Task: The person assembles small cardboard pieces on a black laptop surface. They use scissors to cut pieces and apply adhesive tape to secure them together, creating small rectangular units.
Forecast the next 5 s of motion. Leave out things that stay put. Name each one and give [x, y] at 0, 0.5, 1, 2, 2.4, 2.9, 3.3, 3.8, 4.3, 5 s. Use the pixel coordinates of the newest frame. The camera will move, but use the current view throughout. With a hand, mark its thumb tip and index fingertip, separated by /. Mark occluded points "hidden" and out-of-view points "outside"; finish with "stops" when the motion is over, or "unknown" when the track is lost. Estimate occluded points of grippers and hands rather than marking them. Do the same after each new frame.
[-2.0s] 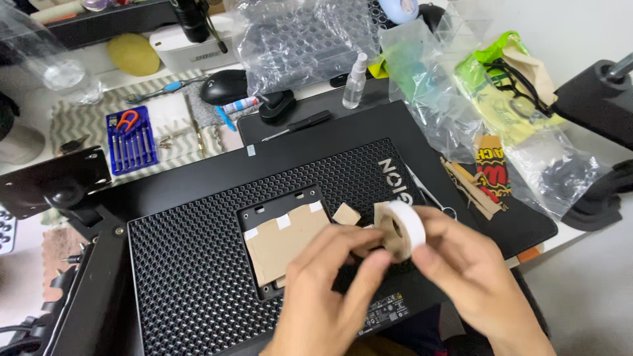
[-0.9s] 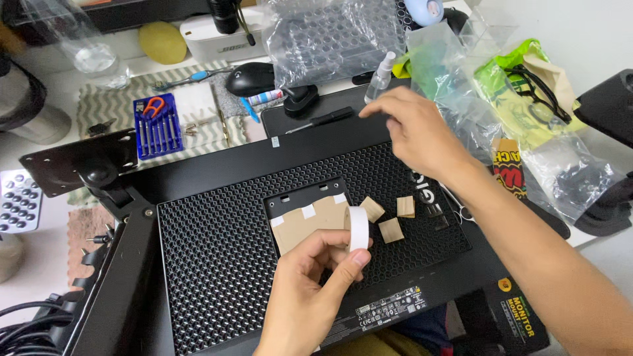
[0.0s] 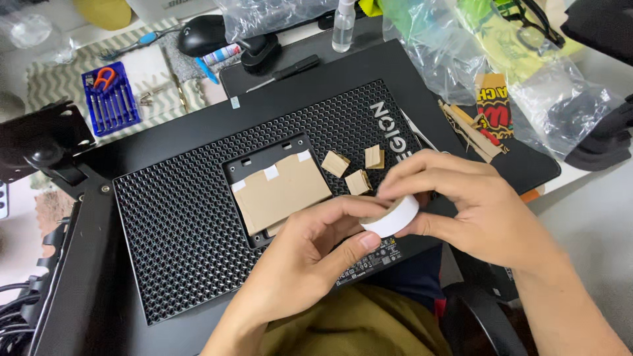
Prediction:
white tape roll: [390, 216] [401, 220] [412, 231] [435, 244] [443, 243] [444, 243] [434, 244] [433, 240] [433, 239] [438, 233]
left hand: [378, 239]/[392, 220] [387, 249]/[388, 224] [372, 247]/[375, 227] [403, 259]/[407, 243] [411, 249]/[415, 239] [415, 249]/[414, 243] [409, 241]/[406, 243] [402, 241]/[397, 244] [408, 235]/[398, 249] [408, 242]/[412, 232]
right hand: [393, 225]/[382, 198] [409, 229]/[402, 203] [399, 225]/[389, 212] [415, 235]/[407, 222] [428, 235]/[414, 219] [428, 237]/[423, 215] [424, 235]/[413, 218] [420, 227]/[414, 210] [419, 228]/[408, 212] [431, 225]/[423, 199]

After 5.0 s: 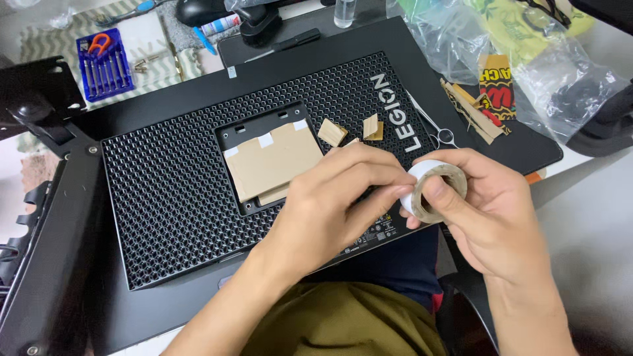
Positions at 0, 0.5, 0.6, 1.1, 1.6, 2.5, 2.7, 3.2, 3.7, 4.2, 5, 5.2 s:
white tape roll: [435, 191] [429, 199] [438, 195] [428, 210] [418, 198] [422, 185] [421, 179] [476, 150] [478, 154] [478, 151] [483, 159] [469, 170]
small folded cardboard piece: [331, 133] [331, 133] [331, 133] [331, 133] [331, 133] [331, 133] [331, 133] [331, 133] [332, 131] [355, 107] [394, 147] [403, 179]
left hand: [404, 192]/[408, 183] [399, 186]/[395, 176] [402, 195]/[392, 182] [393, 215]/[395, 206] [375, 198]/[378, 198] [396, 222]/[401, 209] [389, 235]/[407, 214] [335, 145]/[315, 94] [339, 148]/[329, 123] [348, 138]/[351, 100] [408, 153]/[397, 141] [408, 185]/[409, 168]
right hand: [429, 187]/[421, 164] [423, 197]/[413, 172] [419, 204]/[429, 181] [429, 208]/[413, 212] [407, 196]/[408, 181] [412, 212]/[397, 180] [418, 206]/[398, 188] [463, 165]/[448, 158] [462, 174]/[448, 161] [463, 169]/[450, 160] [461, 176]/[452, 162] [439, 187]/[437, 171]

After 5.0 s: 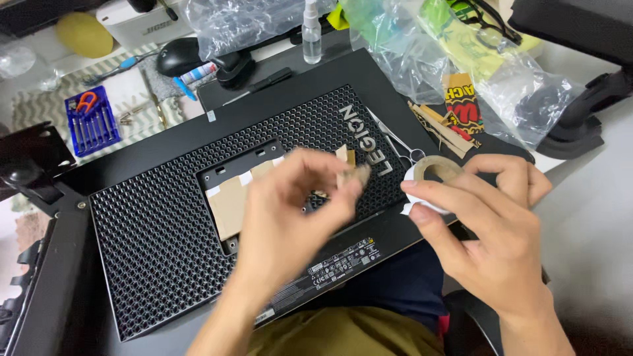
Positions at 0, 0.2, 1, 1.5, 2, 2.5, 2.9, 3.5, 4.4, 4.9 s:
white tape roll: [433, 182] [421, 193] [417, 194] [418, 205] [416, 202] [415, 205] [410, 211] [400, 225] [399, 216] [385, 225]
small folded cardboard piece: [353, 178] [366, 206] [374, 202] [370, 203] [379, 205] [378, 213] [373, 218] [377, 240] [370, 204] [361, 200]
left hand: [361, 185]/[350, 175] [367, 214]/[366, 198] [372, 215]/[377, 191] [373, 212]/[370, 183] [380, 217]/[377, 193] [390, 226]/[384, 199] [377, 225]/[387, 207] [371, 248]/[387, 218] [368, 222]/[370, 198] [354, 213]/[363, 195]
right hand: [416, 200]/[407, 187] [397, 212]/[393, 198] [391, 213]/[391, 191] [399, 214]/[398, 185] [396, 213]/[400, 178] [395, 219]/[402, 181] [396, 229]/[393, 198] [395, 251]/[398, 236] [373, 242]/[388, 219] [380, 285]/[395, 223]

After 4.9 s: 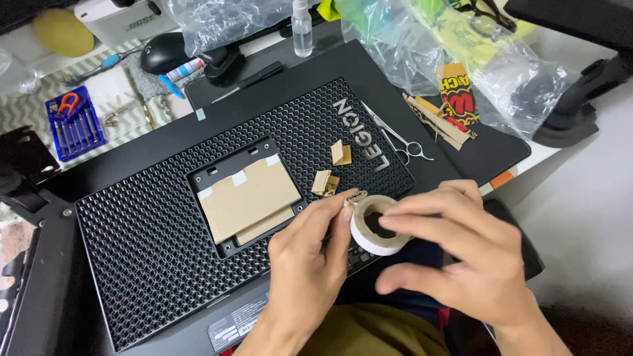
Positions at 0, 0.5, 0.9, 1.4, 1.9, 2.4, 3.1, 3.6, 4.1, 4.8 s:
white tape roll: [380, 224] [339, 200] [287, 162] [283, 163] [294, 167] [292, 174] [291, 177] [292, 178] [288, 173] [261, 173]
silver scissors: [394, 135] [394, 135] [399, 131] [412, 126] [412, 206] [375, 193] [360, 189] [364, 189] [408, 135] [362, 144]
small folded cardboard piece: [355, 199] [306, 168] [269, 144] [267, 143] [287, 145] [291, 151] [290, 153] [292, 158] [277, 153] [246, 154]
left hand: [348, 213]/[356, 194] [324, 195]/[328, 169] [274, 153]/[297, 136] [269, 170]/[289, 131] [273, 174]/[302, 135] [276, 181]/[305, 144] [278, 184]/[307, 147] [278, 185]/[305, 154] [269, 179]/[283, 155] [222, 175]/[259, 168]
right hand: [377, 285]/[390, 221] [401, 148]/[399, 127] [399, 148]/[404, 136] [470, 133]/[429, 123] [464, 244]/[422, 188] [449, 233]/[396, 183] [433, 228]/[376, 181] [426, 210]/[372, 182] [468, 160]/[423, 130] [376, 132]/[357, 114]

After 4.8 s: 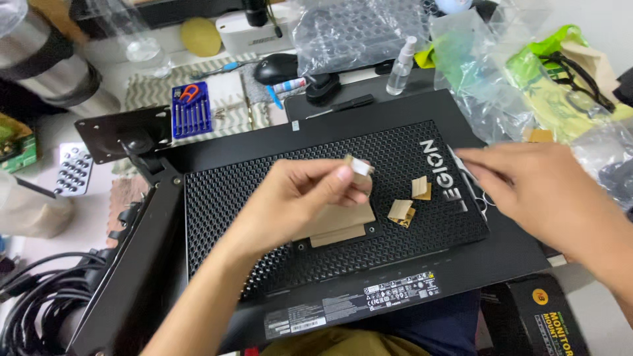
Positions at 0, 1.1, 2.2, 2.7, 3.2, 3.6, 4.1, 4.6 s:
white tape roll: [357, 185] [348, 185] [348, 185] [358, 176] [448, 179] [450, 215] [494, 252] [515, 257]
small folded cardboard piece: [358, 165] [303, 178] stops
left hand: [351, 177]/[374, 179] [298, 231]/[293, 221] [308, 226]/[293, 202] [324, 196]/[319, 181] [347, 226]/[342, 198] [447, 240]/[443, 200] [491, 273]/[480, 229] [490, 261]/[491, 248]
right hand: [471, 173]/[454, 154] [293, 172]/[297, 175] [314, 146]/[310, 145] [357, 200]/[352, 148] [447, 210]/[458, 158] [453, 249]/[471, 204] [508, 265]/[508, 245] [526, 268]/[532, 257]

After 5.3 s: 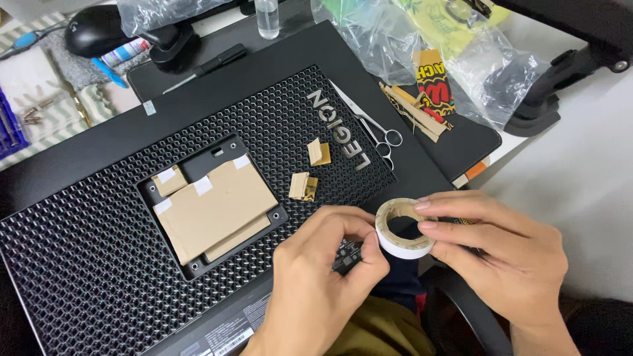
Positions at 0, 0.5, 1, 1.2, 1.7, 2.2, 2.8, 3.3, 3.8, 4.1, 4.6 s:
white tape roll: [405, 227] [413, 217] [406, 206] [397, 192] [374, 185] [380, 175] [378, 204] [376, 218] [328, 199] [271, 136] [289, 132]
silver scissors: [364, 119] [364, 119] [364, 119] [364, 119] [364, 119] [364, 119] [364, 119] [364, 119] [364, 119] [358, 117] [407, 102]
left hand: [375, 237]/[372, 240] [373, 227]/[380, 223] [372, 215]/[377, 207] [364, 206]/[364, 193] [336, 187]/[335, 181] [354, 197]/[342, 142] [347, 208]/[344, 212] [338, 220]/[335, 213] [320, 200]/[307, 179] [250, 128]/[273, 143] [270, 126]/[291, 129]
right hand: [424, 233]/[424, 232] [425, 227]/[431, 220] [413, 221]/[418, 205] [393, 249]/[406, 197] [370, 214]/[383, 205] [384, 206]/[400, 189] [376, 236]/[390, 210] [402, 236]/[401, 206] [404, 134]/[401, 118] [375, 140]/[368, 119] [416, 123]/[385, 118]

